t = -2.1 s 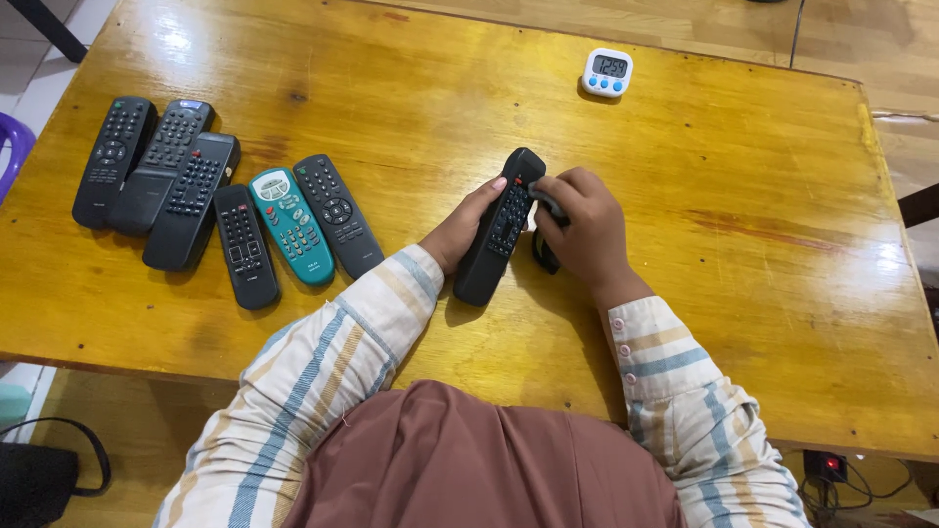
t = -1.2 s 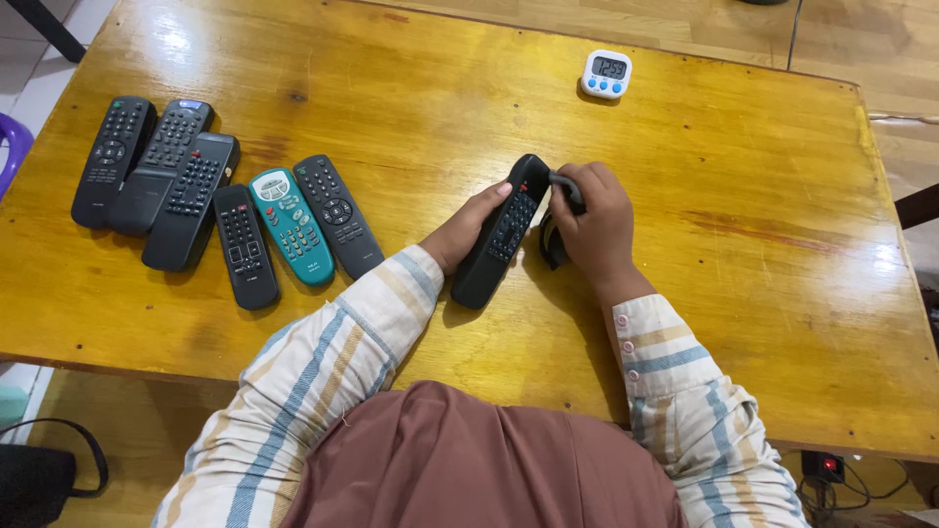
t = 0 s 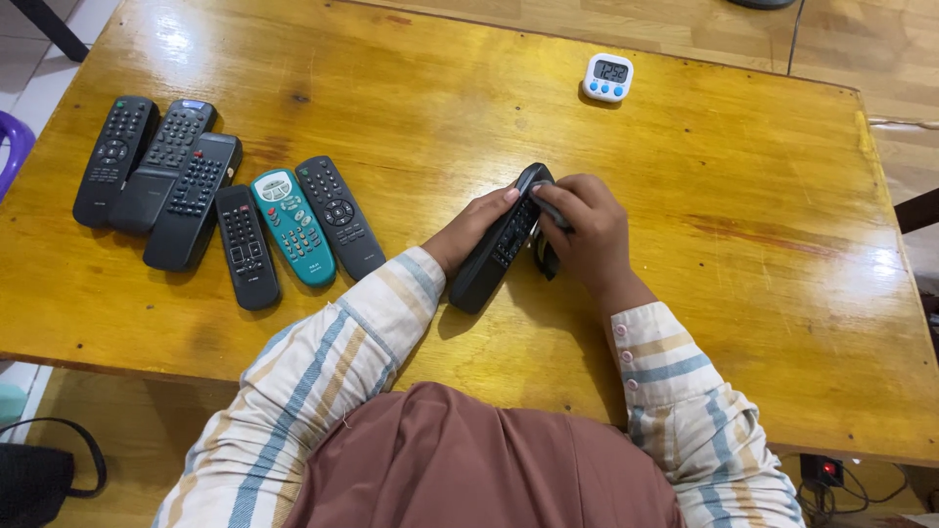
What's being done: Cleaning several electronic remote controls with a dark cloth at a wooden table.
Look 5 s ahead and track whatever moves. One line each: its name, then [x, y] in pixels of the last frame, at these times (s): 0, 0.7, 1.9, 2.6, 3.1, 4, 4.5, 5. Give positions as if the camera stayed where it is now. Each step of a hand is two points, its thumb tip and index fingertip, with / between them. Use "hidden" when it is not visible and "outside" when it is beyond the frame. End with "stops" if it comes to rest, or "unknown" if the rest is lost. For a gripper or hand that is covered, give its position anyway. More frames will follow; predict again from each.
right hand: [541, 212]/[537, 192] [553, 199]/[553, 180] [554, 199]/[555, 183] [543, 213]/[545, 194] [546, 209]/[546, 189] [552, 200]/[554, 186] [535, 220]/[536, 200] [556, 195]/[561, 184]

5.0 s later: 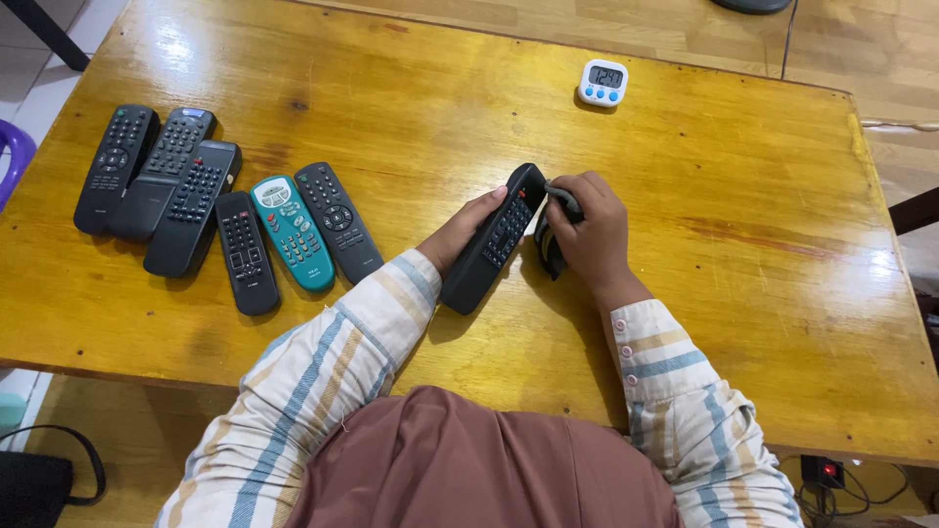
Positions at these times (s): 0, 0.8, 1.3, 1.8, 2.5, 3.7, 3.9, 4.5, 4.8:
black remote control: [493, 241] [482, 218] [472, 209] [478, 214] [473, 209] [500, 233] [500, 231] [488, 222] [501, 229]
dark gray cloth: [552, 235] [519, 261] [516, 256] [516, 256] [514, 256] [528, 253] [536, 249] [526, 252] [533, 255]
left hand: [501, 186]/[518, 215] [463, 168]/[503, 192] [450, 160]/[492, 187] [460, 163]/[496, 186] [454, 160]/[491, 191] [507, 193]/[523, 182] [512, 201]/[522, 174] [491, 190]/[508, 182] [504, 212]/[517, 174]
right hand: [551, 199]/[555, 187] [506, 247]/[509, 227] [483, 305]/[476, 283] [483, 306]/[478, 287] [480, 302]/[477, 282] [516, 230]/[520, 216] [528, 216]/[533, 200] [484, 286]/[484, 273] [519, 227]/[526, 214]

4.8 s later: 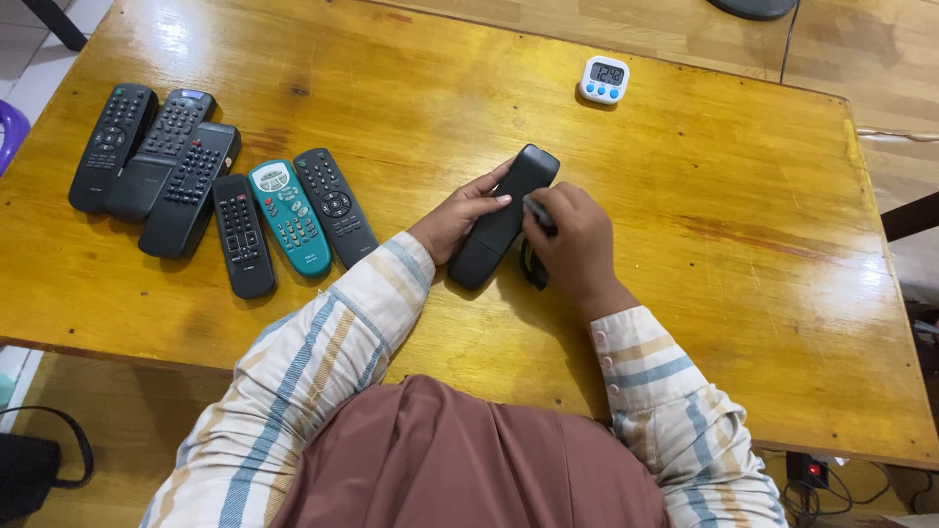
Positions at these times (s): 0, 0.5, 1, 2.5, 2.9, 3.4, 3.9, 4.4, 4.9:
black remote control: [503, 217] [495, 205] [500, 219] [486, 220] stops
dark gray cloth: [536, 243] [541, 229] [527, 238] [527, 238] [515, 247] [519, 244] [518, 244] [509, 253] [510, 256]
left hand: [507, 199]/[521, 161] [484, 169]/[505, 147] [503, 181]/[527, 160] [494, 179]/[512, 194] [488, 178]/[511, 186] [488, 177]/[514, 178] [484, 174]/[508, 179] [482, 176]/[508, 172] [483, 174]/[509, 171]
right hand: [522, 214]/[530, 202] [480, 273]/[481, 260] [512, 223]/[510, 206] [524, 213]/[516, 189] [488, 255]/[475, 236] [483, 258]/[470, 238] [485, 260]/[471, 237] [494, 252]/[482, 224] [503, 240]/[492, 213]

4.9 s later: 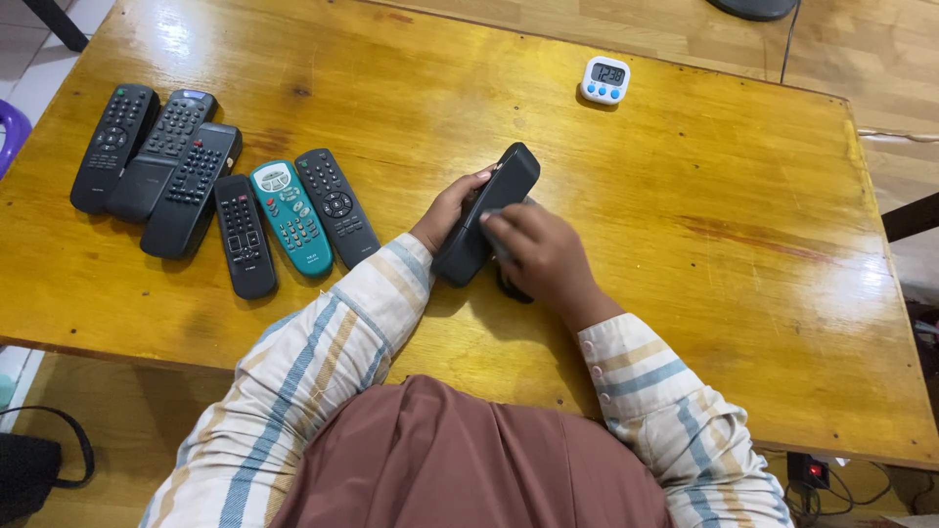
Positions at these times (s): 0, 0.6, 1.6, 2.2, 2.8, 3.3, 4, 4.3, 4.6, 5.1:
dark gray cloth: [511, 255] [509, 258] [520, 249] [540, 232] stops
left hand: [483, 173]/[509, 170] [484, 173]/[514, 168] [494, 181]/[521, 167] [503, 189]/[532, 177] [504, 192]/[532, 183] [497, 187]/[526, 177] [489, 179]/[515, 173] [487, 177]/[516, 177] stops
right hand: [503, 239]/[493, 212] [494, 260]/[483, 228] [517, 225]/[511, 193] [541, 203]/[538, 173] [552, 189]/[552, 162] [551, 192]/[551, 163] stops

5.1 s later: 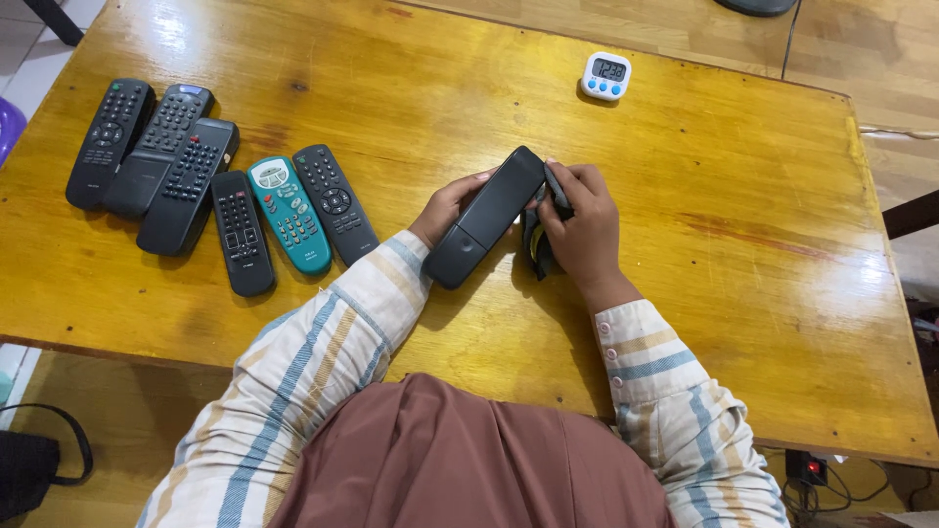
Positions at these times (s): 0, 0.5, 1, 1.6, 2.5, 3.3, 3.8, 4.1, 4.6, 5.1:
black remote control: [486, 217] [483, 207] [473, 195] [459, 180] [481, 191] [491, 206] [494, 214] [495, 214] [498, 218] [500, 221]
dark gray cloth: [541, 227] [531, 239] [510, 250] [519, 238] [510, 249] [517, 248] [528, 238] [535, 234] [549, 220] [554, 212]
left hand: [484, 172]/[519, 174] [473, 165]/[506, 176] [460, 162]/[493, 144] [443, 150]/[470, 166] [480, 152]/[495, 141] [488, 162]/[511, 156] [512, 195]/[518, 162] [518, 217]/[522, 162] [517, 225]/[528, 172] [520, 202]/[534, 204]
right hand: [546, 197]/[550, 162] [528, 209]/[526, 175] [494, 250]/[483, 207] [472, 273]/[456, 248] [481, 267]/[469, 238] [508, 228]/[501, 198] [525, 211]/[521, 181] [530, 205]/[527, 176] [557, 191]/[557, 157] [567, 179]/[570, 154]

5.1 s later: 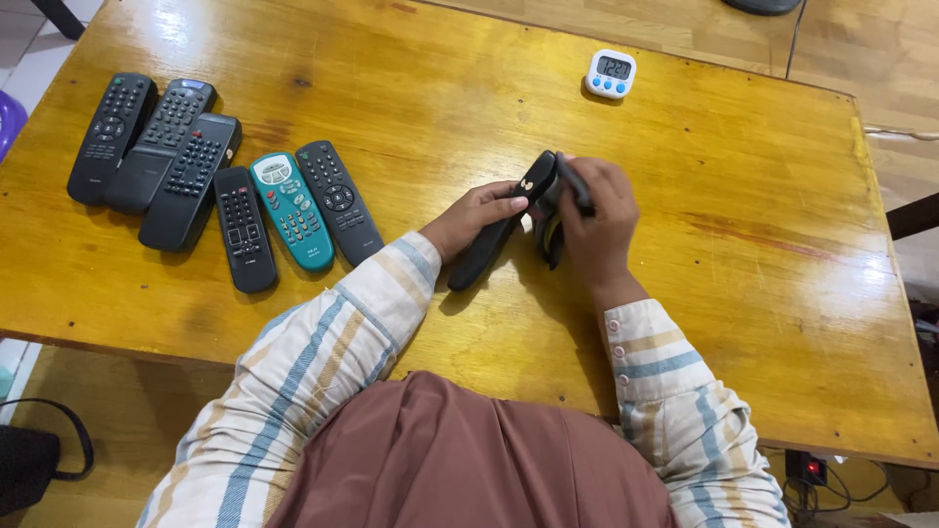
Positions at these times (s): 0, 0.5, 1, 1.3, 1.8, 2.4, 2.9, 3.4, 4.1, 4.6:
black remote control: [502, 221] [496, 228] [484, 213] [477, 209] [502, 236] [479, 217] [480, 221] [482, 225] [484, 234] [479, 226]
dark gray cloth: [556, 213] [524, 223] [525, 264] [535, 268] [539, 211] [515, 240] [542, 223] [515, 238] [535, 226] [515, 247]
left hand: [522, 203]/[536, 204] [493, 168]/[513, 190] [451, 143]/[501, 175] [439, 137]/[495, 164] [501, 175]/[524, 186] [476, 155]/[497, 184] [486, 159]/[502, 189] [493, 165]/[507, 188] [504, 175]/[518, 194] [492, 168]/[503, 193]
right hand: [569, 179]/[573, 154] [515, 226]/[510, 199] [499, 292]/[480, 271] [497, 316]/[486, 298] [542, 192]/[545, 171] [495, 278]/[477, 255] [537, 212]/[539, 198] [506, 241]/[501, 219] [551, 191]/[558, 179] [508, 282]/[492, 265]

